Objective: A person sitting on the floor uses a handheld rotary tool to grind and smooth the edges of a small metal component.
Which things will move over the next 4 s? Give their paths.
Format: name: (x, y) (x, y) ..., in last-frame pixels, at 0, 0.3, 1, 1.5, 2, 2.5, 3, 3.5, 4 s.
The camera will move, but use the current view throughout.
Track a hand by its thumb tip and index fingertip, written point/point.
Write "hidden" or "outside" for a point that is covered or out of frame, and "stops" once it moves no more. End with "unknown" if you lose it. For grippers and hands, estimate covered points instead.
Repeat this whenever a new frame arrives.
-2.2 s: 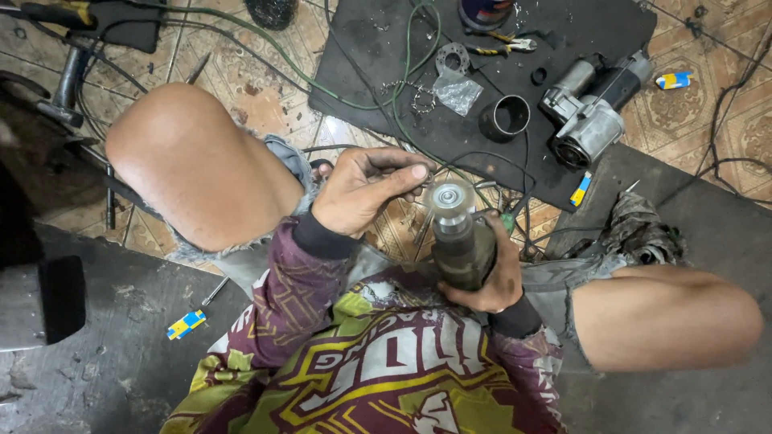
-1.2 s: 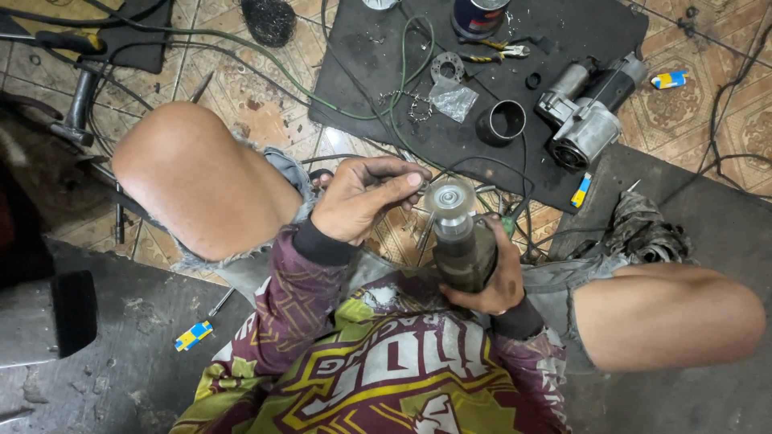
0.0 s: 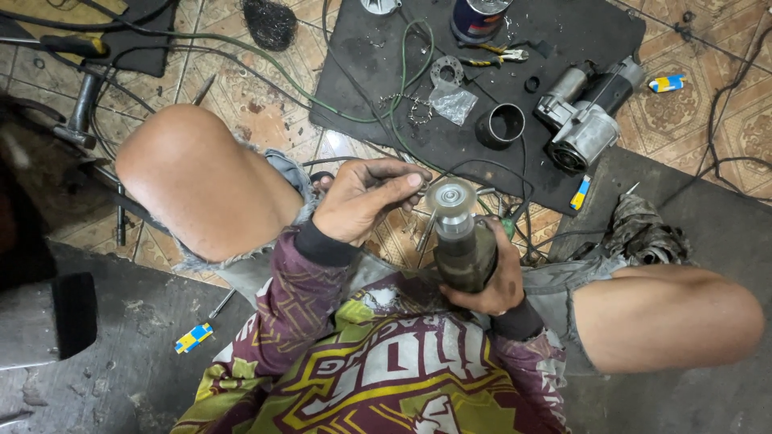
electric drill with wire wheel: (462, 245) (462, 246) (460, 248) (465, 244) (520, 232) (510, 210) stops
small metal component: (423, 187) (423, 188) (423, 189) (428, 182) (479, 133) (481, 121) (478, 128) (474, 134) (478, 135)
left hand: (414, 180)/(419, 170) (414, 180)/(420, 171) (416, 182)/(422, 172) (420, 173)/(430, 164) (477, 119)/(488, 111) (481, 111)/(484, 101) (476, 118)/(475, 111) (474, 125)/(476, 116) (477, 126)/(476, 119)
right hand: (436, 290)/(467, 217) (434, 289)/(466, 217) (432, 286)/(466, 217) (435, 289)/(470, 214) (492, 279)/(540, 209) (478, 247)/(544, 174) (473, 248)/(538, 179) (467, 250)/(535, 179) (469, 248)/(533, 190)

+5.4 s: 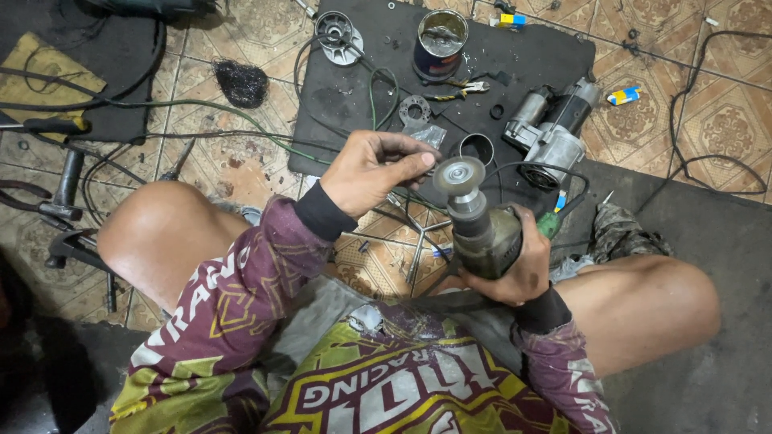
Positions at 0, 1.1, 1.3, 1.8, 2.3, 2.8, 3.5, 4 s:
right hand: (449, 276)/(506, 197) (463, 269)/(503, 204) (464, 268)/(503, 205) (451, 279)/(504, 204) (465, 268)/(504, 206) (460, 266)/(505, 209) (451, 274)/(501, 204) (449, 264)/(508, 204)

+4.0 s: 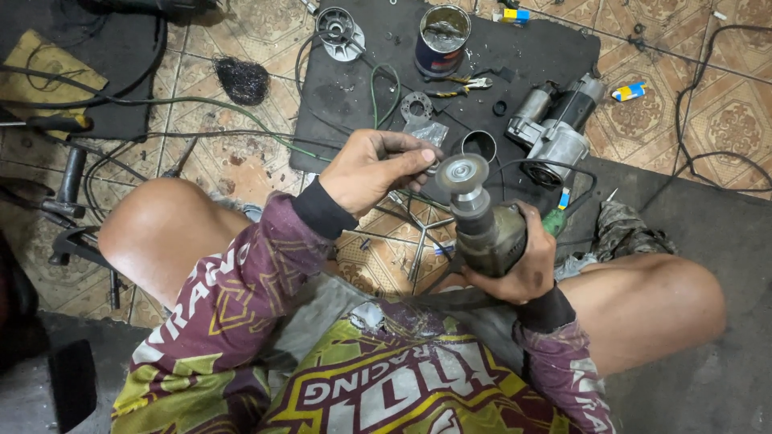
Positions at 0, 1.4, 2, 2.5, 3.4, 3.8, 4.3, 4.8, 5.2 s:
right hand: (449, 262)/(509, 201) (461, 265)/(506, 204) (453, 276)/(499, 202) (468, 266)/(509, 202) (468, 267)/(509, 204) (451, 275)/(506, 205) (461, 273)/(508, 204) (467, 268)/(508, 203) (468, 268)/(508, 204)

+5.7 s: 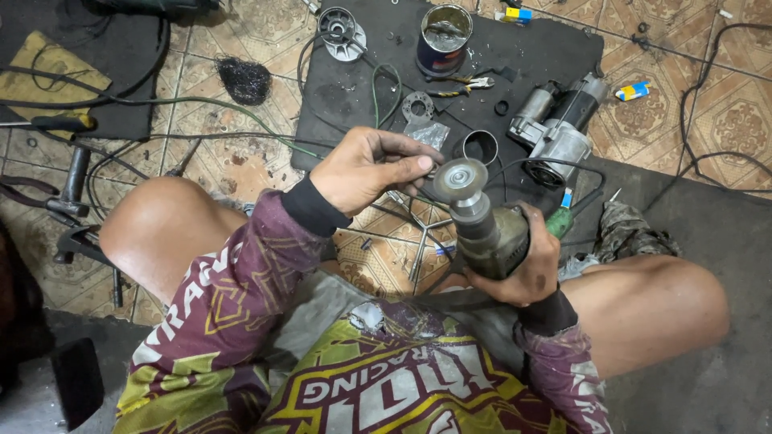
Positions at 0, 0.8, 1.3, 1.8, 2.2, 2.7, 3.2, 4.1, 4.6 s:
right hand: (469, 265)/(508, 202) (446, 263)/(508, 208) (468, 266)/(508, 202) (468, 264)/(508, 203) (447, 268)/(513, 208) (468, 267)/(508, 202) (463, 266)/(503, 202) (455, 257)/(510, 210) (450, 273)/(510, 208)

